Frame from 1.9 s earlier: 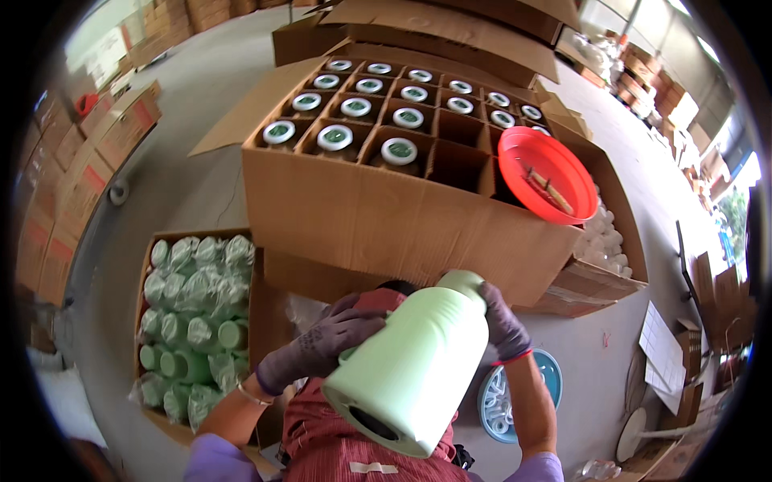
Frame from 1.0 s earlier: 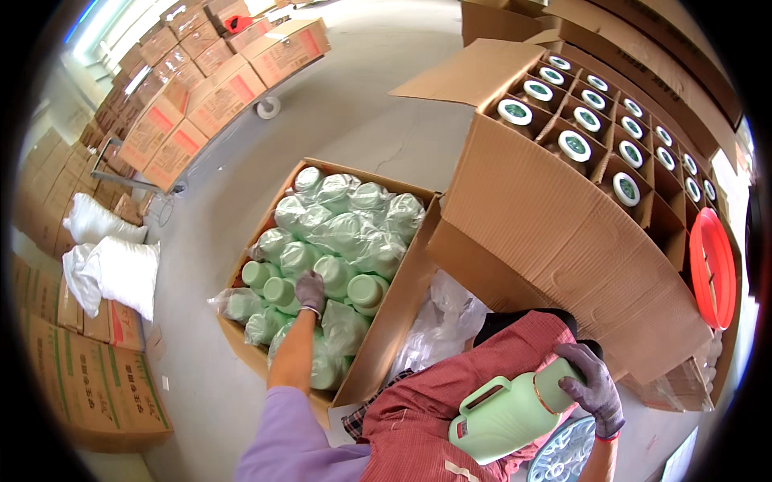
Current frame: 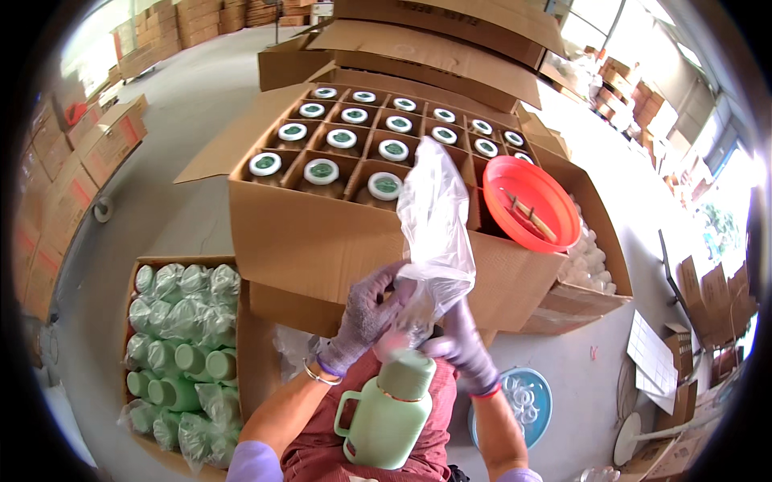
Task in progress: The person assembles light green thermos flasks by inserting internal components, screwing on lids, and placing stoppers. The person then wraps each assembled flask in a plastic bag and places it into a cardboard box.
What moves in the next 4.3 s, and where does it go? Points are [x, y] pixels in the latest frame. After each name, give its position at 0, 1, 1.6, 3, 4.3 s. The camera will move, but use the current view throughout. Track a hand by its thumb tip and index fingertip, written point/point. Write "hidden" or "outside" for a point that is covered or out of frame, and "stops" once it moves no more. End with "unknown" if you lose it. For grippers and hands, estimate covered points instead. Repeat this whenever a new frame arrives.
light green thermos flask: [388, 419] [386, 414] [251, 422] [195, 400] [195, 400]
light green thermos flask: [174, 394] [174, 394] [174, 394] [174, 394] [200, 300]
clear plastic bag: [432, 235] [389, 405] [264, 412] [202, 402] [202, 402]
light green cup lid: [160, 392] [160, 392] [160, 392] [122, 356] [541, 185]
left hand: [399, 293]/[402, 263] [324, 455]/[329, 443] [252, 452]/[252, 437] [132, 366]/[112, 341] [128, 320]/[126, 304]
right hand: [430, 335]/[440, 262] [415, 476]/[410, 472] [342, 428]/[332, 421] [283, 404]/[272, 382] [517, 193]/[524, 194]

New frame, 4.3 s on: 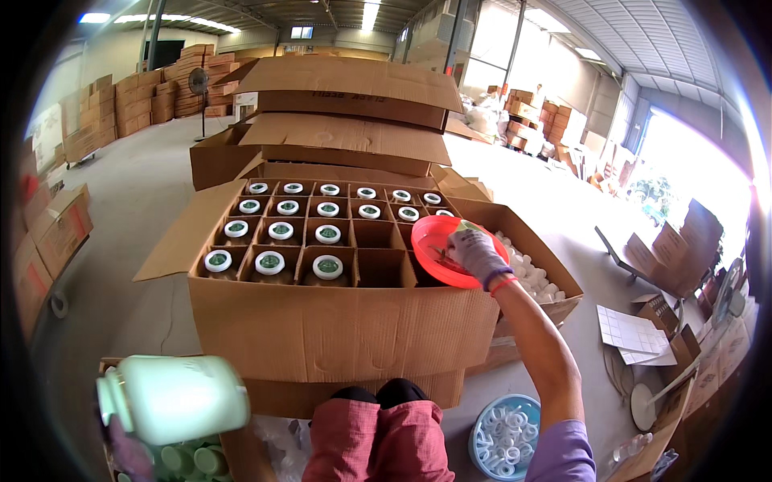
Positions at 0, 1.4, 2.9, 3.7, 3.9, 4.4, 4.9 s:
light green thermos flask: [179, 398] [308, 419] [309, 419] [392, 384] [385, 452] [397, 469] [394, 460]
wooden-handled knife: hidden hidden outside [470, 250] stops
green base cap with black plug: hidden hidden hidden [434, 333] [382, 416] [395, 431] [368, 389]
left hand: [114, 414]/[109, 398] [370, 443]/[359, 401] [352, 442]/[319, 418] [340, 460]/[328, 431] [343, 444]/[341, 422] [357, 433]/[365, 417] [383, 414]/[373, 380]
right hand: [451, 246]/[457, 245] [401, 427]/[402, 422] [374, 467]/outside [441, 366]/[442, 337] [395, 448]/[396, 428] [430, 446]/[424, 421] [389, 420]/[396, 369]

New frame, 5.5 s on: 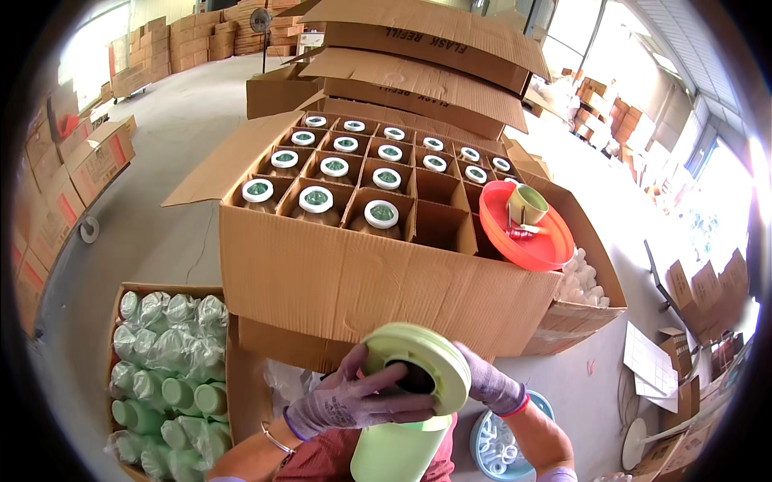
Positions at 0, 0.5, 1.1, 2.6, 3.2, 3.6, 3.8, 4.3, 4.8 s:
light green thermos flask: [398, 448] [398, 448] [402, 427] [360, 458] [303, 448] [314, 429] [354, 415] [395, 452] [381, 454]
green base cap with black plug: [414, 368] [381, 330] [444, 201] [444, 201] [444, 201] [444, 201] [444, 201] [426, 198] [402, 291]
glass flask liner with white ring: [380, 216] [380, 216] [380, 217] [333, 420] [346, 447] [372, 433] [383, 432] [406, 428] [403, 430]
left hand: [401, 405]/[431, 407] [402, 376]/[386, 332] [385, 393]/[389, 374] [338, 445]/[332, 395] [285, 465]/[282, 436] [307, 440]/[303, 409] [326, 413]/[330, 383] [416, 438]/[393, 426] [395, 330]/[404, 284]
right hand: [418, 371]/[407, 339] [391, 358]/[395, 305] [383, 223]/[381, 195] outside/[423, 470] outside/[359, 409] [363, 456]/[387, 398] [408, 468]/[427, 430] [430, 210]/[432, 186] [415, 311]/[417, 273]

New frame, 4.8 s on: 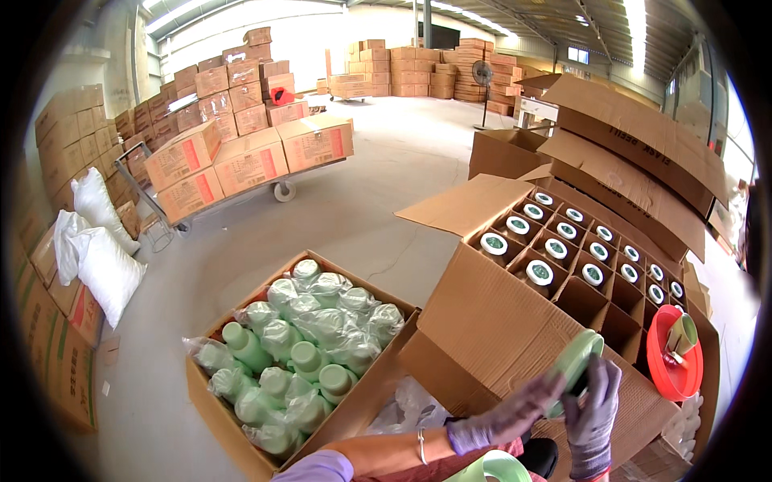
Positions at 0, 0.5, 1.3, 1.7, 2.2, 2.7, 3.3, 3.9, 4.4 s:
light green thermos flask: [492, 471] [492, 471] outside outside outside outside [569, 472] [500, 436] [506, 435]
green base cap with black plug: [574, 371] [518, 442] outside outside outside outside [562, 478] [517, 442] [520, 441]
left hand: [563, 394]/[581, 365] [497, 469]/[525, 444] outside/[518, 478] outside outside [527, 471]/[531, 463] [525, 422]/[524, 422] [462, 393]/[471, 391] [471, 391]/[478, 392]
right hand: [576, 391]/[595, 360] [557, 448]/[546, 444] outside/[509, 467] outside outside outside/[571, 464] outside/[585, 446] [673, 372]/[679, 358] [661, 356]/[666, 346]

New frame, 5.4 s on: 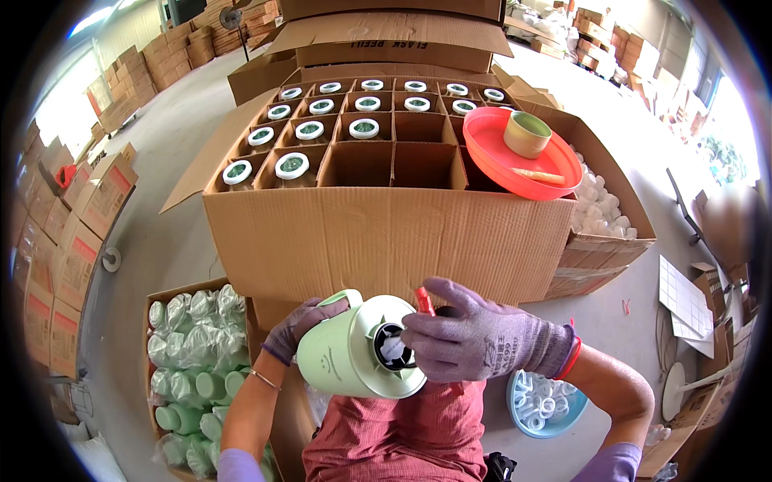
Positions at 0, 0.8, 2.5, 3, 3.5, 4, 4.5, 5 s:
light green thermos flask: [347, 349] [370, 338] hidden [345, 333] [328, 327] [323, 308] [336, 339] [412, 408]
light green cup lid: [527, 134] [527, 134] [527, 134] [527, 134] [527, 134] [536, 131] [427, 349] [442, 330]
green base cap with black plug: [388, 346] [424, 337] hidden hidden hidden hidden hidden hidden
red two-pronged wrench: [422, 313] [464, 339] [516, 164] stops
white plastic stopper: hidden hidden hidden [486, 333] [434, 334] [398, 303] hidden hidden
left hand: [345, 300]/[358, 308] [314, 327]/[325, 318] [345, 338]/[352, 326] [329, 372]/[342, 369] [322, 373]/[325, 363] [313, 360]/[322, 349] [324, 383]/[334, 376] [371, 405]/[373, 373]
right hand: [437, 357]/[431, 354] [460, 318]/[444, 328] [588, 226]/[590, 223] [497, 342]/[511, 307] [431, 329]/[435, 316] [533, 141]/[544, 126] [437, 377]/[425, 333] [432, 314]/[426, 312]

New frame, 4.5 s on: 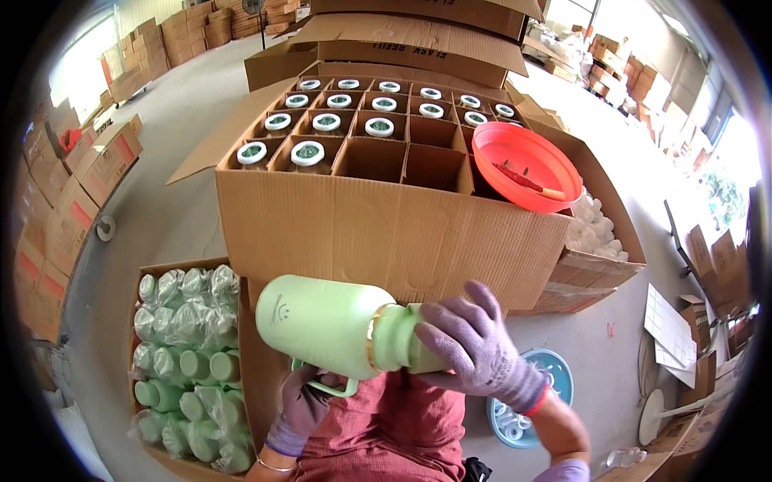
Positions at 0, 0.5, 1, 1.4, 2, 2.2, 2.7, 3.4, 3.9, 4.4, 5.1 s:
light green thermos flask: [332, 327] [399, 400] [397, 415] [394, 413] [393, 421] [393, 421] [393, 421] [393, 421] [390, 416] [398, 415] [159, 407]
clear plastic bag: hidden hidden hidden hidden [245, 248] [274, 276] [289, 268] [353, 265] [387, 383] [401, 407] [153, 409]
light green cup lid: [425, 339] [437, 324] [413, 371] [411, 365] [410, 369] [410, 369] [410, 369] [410, 369] [400, 357] [414, 359] [135, 409]
left hand: [315, 369]/[325, 363] [359, 394]/[365, 362] [225, 366]/[217, 351] [171, 384]/[173, 382] [167, 256]/[203, 204] [244, 275]/[219, 231] [255, 248]/[262, 227] [335, 312]/[330, 297] [350, 424]/[358, 407] [369, 422]/[373, 398] [169, 428]/[167, 421]
right hand: [430, 368]/[424, 323] [429, 308]/[422, 307] [414, 359]/[401, 349] [415, 335]/[401, 329] [291, 273]/[291, 274] [356, 239]/[350, 245] [351, 343]/[346, 286] [443, 294]/[448, 282] [431, 461]/[425, 455] [421, 468]/[415, 461] [320, 412]/[306, 404]

